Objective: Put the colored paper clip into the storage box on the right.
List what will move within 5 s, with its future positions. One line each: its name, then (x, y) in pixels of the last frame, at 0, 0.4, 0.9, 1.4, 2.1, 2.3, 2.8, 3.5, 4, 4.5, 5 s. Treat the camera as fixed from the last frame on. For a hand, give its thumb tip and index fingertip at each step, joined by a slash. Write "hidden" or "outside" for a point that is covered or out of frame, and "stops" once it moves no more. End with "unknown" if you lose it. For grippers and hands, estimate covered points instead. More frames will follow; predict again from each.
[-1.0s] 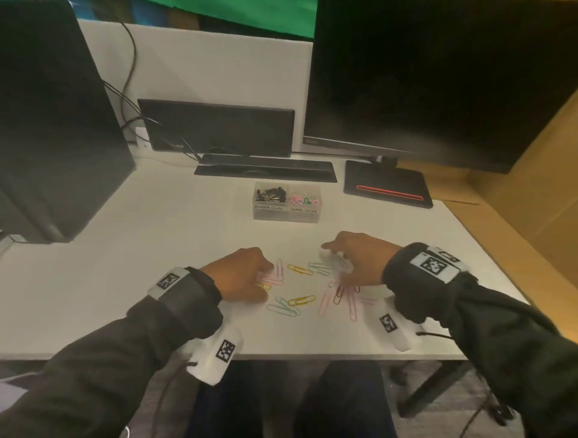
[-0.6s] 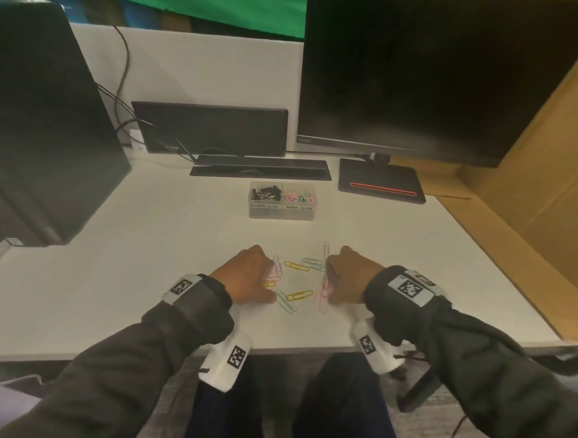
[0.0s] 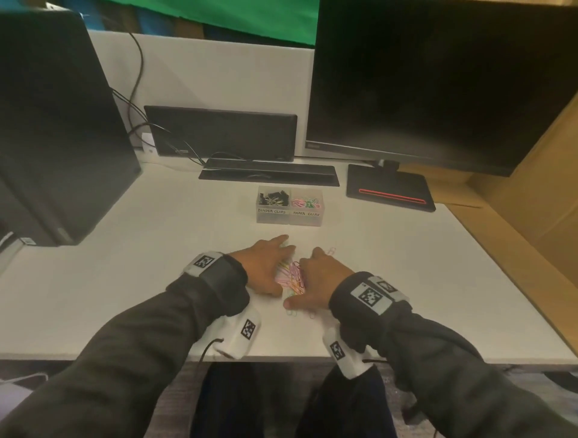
bunch of colored paper clips: (290, 276) (289, 266) (317, 209) (307, 202) stops
yellow paper clip: hidden hidden hidden (276, 259) (276, 259) (280, 264) (289, 276) (282, 278) stops
red paper clip: hidden hidden (313, 257) (313, 257) (313, 257) (313, 257) (313, 257) (298, 259) (300, 261) (300, 249) hidden
left hand: (280, 293)/(291, 248) (277, 271)/(283, 261) (274, 257)/(272, 259) (288, 216)/(283, 225) (317, 191)/(318, 188) (320, 271)/(288, 254) (292, 291)/(277, 278) (273, 268)/(276, 265) (245, 261)/(247, 261) (242, 264)/(243, 256) (248, 251)/(256, 255)
right hand: (285, 304)/(303, 284) (305, 261)/(297, 258) (319, 211)/(312, 206) (317, 180)/(317, 188) (328, 261)/(330, 260) (314, 265)/(324, 268) (304, 267)/(295, 260) (307, 260)/(307, 264) (307, 266)/(311, 256) (305, 265)/(308, 251) (314, 200)/(318, 197)

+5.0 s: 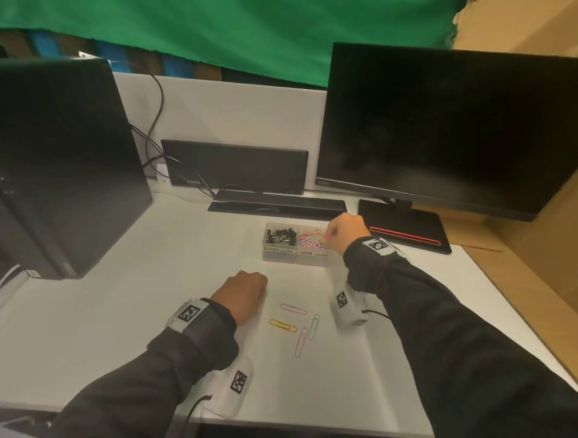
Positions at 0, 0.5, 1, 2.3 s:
left hand: (250, 294)/(259, 299) (320, 238)/(322, 244) (310, 347)/(282, 337) (276, 313)/(276, 316)
right hand: (322, 241)/(326, 237) (321, 325)/(301, 300) (302, 314)/(291, 307) (318, 235)/(323, 234)

